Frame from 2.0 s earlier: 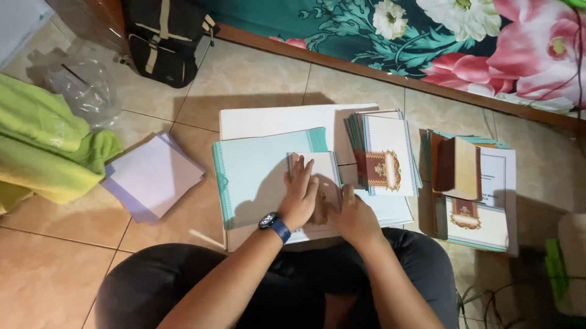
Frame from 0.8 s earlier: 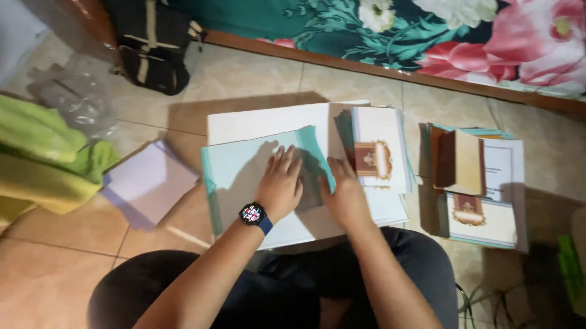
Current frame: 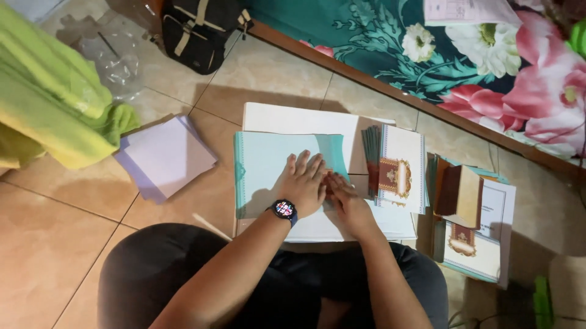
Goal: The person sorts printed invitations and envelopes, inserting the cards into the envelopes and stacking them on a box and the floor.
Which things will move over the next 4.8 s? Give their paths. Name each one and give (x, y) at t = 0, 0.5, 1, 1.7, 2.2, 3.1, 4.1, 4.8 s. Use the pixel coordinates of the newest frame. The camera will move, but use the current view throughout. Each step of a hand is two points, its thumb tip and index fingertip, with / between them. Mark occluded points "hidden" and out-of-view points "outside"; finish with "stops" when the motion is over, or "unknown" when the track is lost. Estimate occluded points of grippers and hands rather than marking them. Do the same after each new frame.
teal and cream invitation card: (291, 175) (294, 172) (294, 173) (317, 160) (309, 172) (308, 169) (352, 166) (409, 170)
left hand: (325, 187)/(322, 164) (320, 184)/(318, 163) (310, 185)/(319, 160) (309, 156)/(307, 143) (313, 173)/(312, 147) (311, 169)/(307, 146) (321, 175)/(329, 141) (378, 186)/(369, 161)
right hand: (331, 196)/(326, 178) (327, 167)/(323, 143) (332, 190)/(342, 183) (346, 183)/(344, 179) (315, 202)/(317, 177) (323, 206)/(326, 191) (374, 185)/(383, 177) (423, 181)/(441, 171)

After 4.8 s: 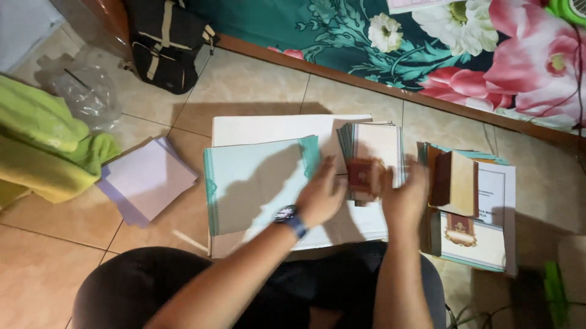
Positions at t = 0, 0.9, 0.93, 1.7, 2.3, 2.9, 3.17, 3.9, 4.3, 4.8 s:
stack of folded invitations: (371, 159) (371, 159) (371, 159) (390, 161) (291, 157) (304, 169) (309, 172) (304, 174) (295, 174) (297, 169)
left hand: (344, 182)/(334, 157) (291, 195)/(296, 173) (295, 197)/(299, 174) (388, 174)/(352, 154) (262, 157)/(252, 144) (275, 182)/(254, 149) (284, 190)/(266, 156) (280, 183)/(267, 155) (278, 192)/(270, 158) (279, 180)/(268, 164)
right hand: (389, 170)/(404, 158) (302, 184)/(321, 164) (306, 183)/(322, 163) (399, 180)/(410, 174) (339, 180)/(315, 162) (325, 189)/(338, 164) (322, 185)/(340, 163) (326, 184)/(341, 153) (297, 192)/(338, 134) (295, 180)/(293, 154)

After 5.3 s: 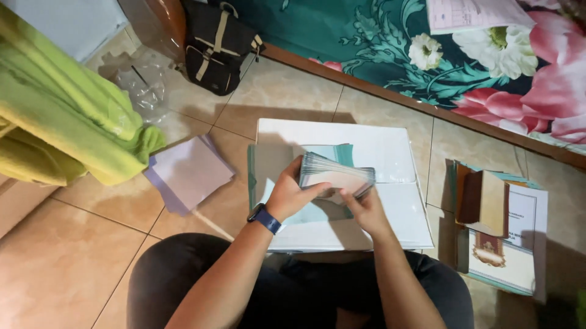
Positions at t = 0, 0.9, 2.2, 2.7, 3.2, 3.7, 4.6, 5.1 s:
stack of folded invitations: (337, 176) (338, 175) (339, 174) (337, 179) (419, 197) (548, 275) (518, 263) (501, 263)
left hand: (338, 187)/(313, 156) (327, 194)/(310, 168) (335, 192)/(318, 169) (344, 197)/(325, 172) (427, 219)/(402, 195) (533, 278)/(515, 264) (505, 257)/(477, 243) (479, 258)/(458, 243)
right hand: (343, 197)/(346, 182) (347, 195)/(397, 130) (343, 193)/(349, 187) (350, 198)/(357, 194) (432, 221)/(437, 216) (546, 292)/(551, 293) (548, 285)/(552, 290) (533, 283)/(531, 290)

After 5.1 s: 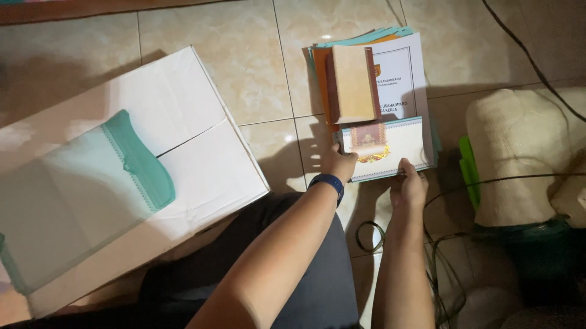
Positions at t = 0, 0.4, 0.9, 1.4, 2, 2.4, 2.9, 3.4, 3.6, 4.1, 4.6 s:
white cardboard box: (119, 183) (119, 183) (119, 183) (119, 183) (119, 183) (119, 183) (119, 183) (119, 183) (119, 183) (155, 143) (175, 141)
left hand: (356, 155)/(340, 146) (361, 165)/(349, 158) (371, 154)/(353, 150) (361, 160)/(351, 150) (129, 210)/(136, 193) (79, 201)/(79, 171) (80, 209)/(66, 173) (98, 206)/(79, 167) (105, 192)/(75, 163) (97, 171)/(39, 153) (112, 150)/(71, 124)
right hand: (408, 160)/(411, 166) (404, 161)/(412, 164) (443, 136)/(445, 148) (426, 128)/(432, 142) (189, 229)/(186, 210) (118, 185)/(140, 151) (140, 171)/(147, 150) (140, 167)/(158, 148) (148, 168)/(158, 157) (221, 134)/(256, 114) (208, 165)/(234, 131)

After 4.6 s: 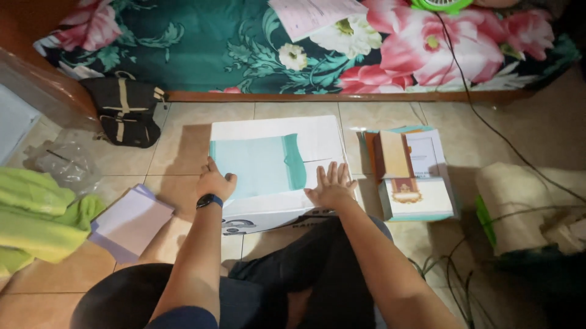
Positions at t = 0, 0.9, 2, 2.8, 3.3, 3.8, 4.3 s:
white cardboard box: (279, 172) (266, 160) (293, 167) (307, 172) (311, 175) (302, 176) (298, 174)
left hand: (231, 177)/(207, 159) (223, 173)/(200, 154) (247, 160)/(230, 141) (258, 162)/(243, 149) (264, 149)/(255, 151) (259, 146)/(245, 158) (259, 150)/(237, 145)
right hand: (306, 187)/(320, 167) (305, 180)/(313, 157) (308, 199)/(330, 181) (320, 203)/(339, 186) (323, 206)/(341, 188) (312, 206)/(333, 188) (310, 205)/(331, 187)

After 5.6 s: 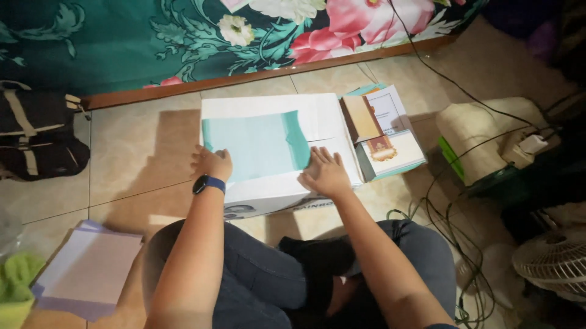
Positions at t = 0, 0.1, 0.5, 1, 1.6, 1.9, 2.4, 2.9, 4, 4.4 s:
white cardboard box: (277, 151) (269, 149) (259, 141) (255, 141) (259, 154) (265, 153) (264, 150) (255, 154) (268, 146) (279, 154)
left hand: (222, 150)/(196, 147) (216, 149)/(189, 147) (212, 151)/(187, 141) (214, 156)/(184, 144) (213, 172)/(183, 161) (214, 167)/(188, 160) (214, 167)/(188, 159) (214, 165)/(186, 160) (230, 161)/(194, 152) (223, 170)/(224, 167)
right hand: (302, 176)/(310, 151) (294, 174)/(303, 148) (281, 160)/(290, 137) (282, 160)/(290, 139) (287, 185)/(296, 154) (291, 184)/(299, 154) (293, 179)/(301, 152) (289, 176)/(293, 150) (299, 168)/(303, 143) (315, 181)/(316, 151)

